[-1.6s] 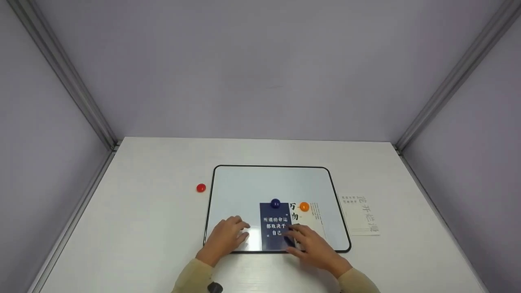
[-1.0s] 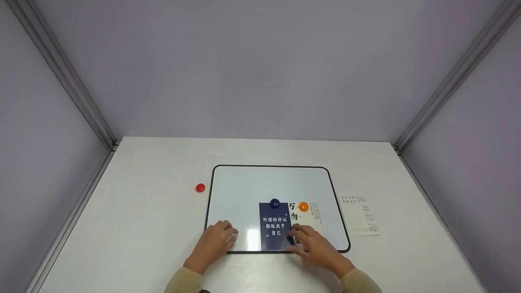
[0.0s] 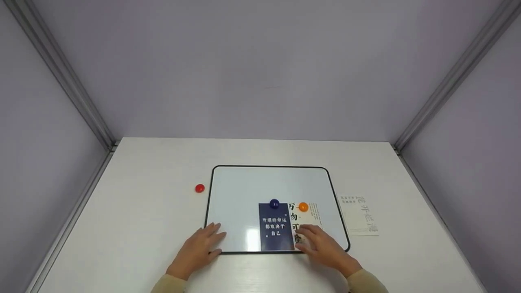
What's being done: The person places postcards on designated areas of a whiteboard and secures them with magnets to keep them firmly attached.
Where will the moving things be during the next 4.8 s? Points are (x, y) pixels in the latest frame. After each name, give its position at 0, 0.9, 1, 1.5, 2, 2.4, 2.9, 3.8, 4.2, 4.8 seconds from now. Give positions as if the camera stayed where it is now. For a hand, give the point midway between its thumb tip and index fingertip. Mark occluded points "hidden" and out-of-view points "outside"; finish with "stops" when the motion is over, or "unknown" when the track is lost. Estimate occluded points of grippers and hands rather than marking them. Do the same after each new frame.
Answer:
right hand: (296, 235) (305, 231) (307, 230) (316, 227) (325, 223) (335, 222) (347, 221) (364, 221) (371, 221) (374, 225)

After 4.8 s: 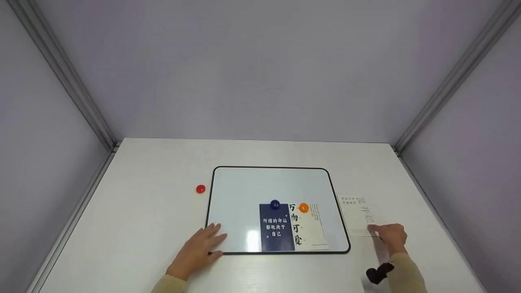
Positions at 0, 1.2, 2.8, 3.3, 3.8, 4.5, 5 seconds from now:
white postcard with pale lettering: (359, 216) (359, 216) (358, 211) (355, 210) (345, 208) (333, 207) (329, 207)
right hand: (375, 226) (374, 227) (375, 223) (369, 221) (361, 219) (351, 218) (346, 218)

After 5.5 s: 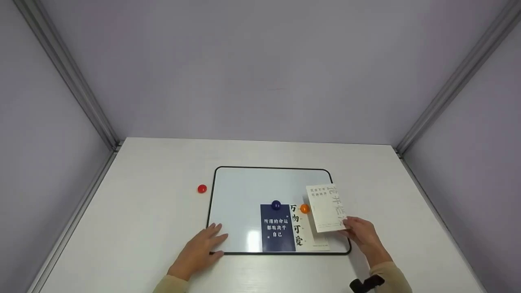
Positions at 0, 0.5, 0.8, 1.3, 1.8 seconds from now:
white postcard with pale lettering: (326, 208) (322, 207) (319, 207) (315, 206) (310, 207)
right hand: (343, 218) (339, 217) (337, 217) (333, 216) (328, 216)

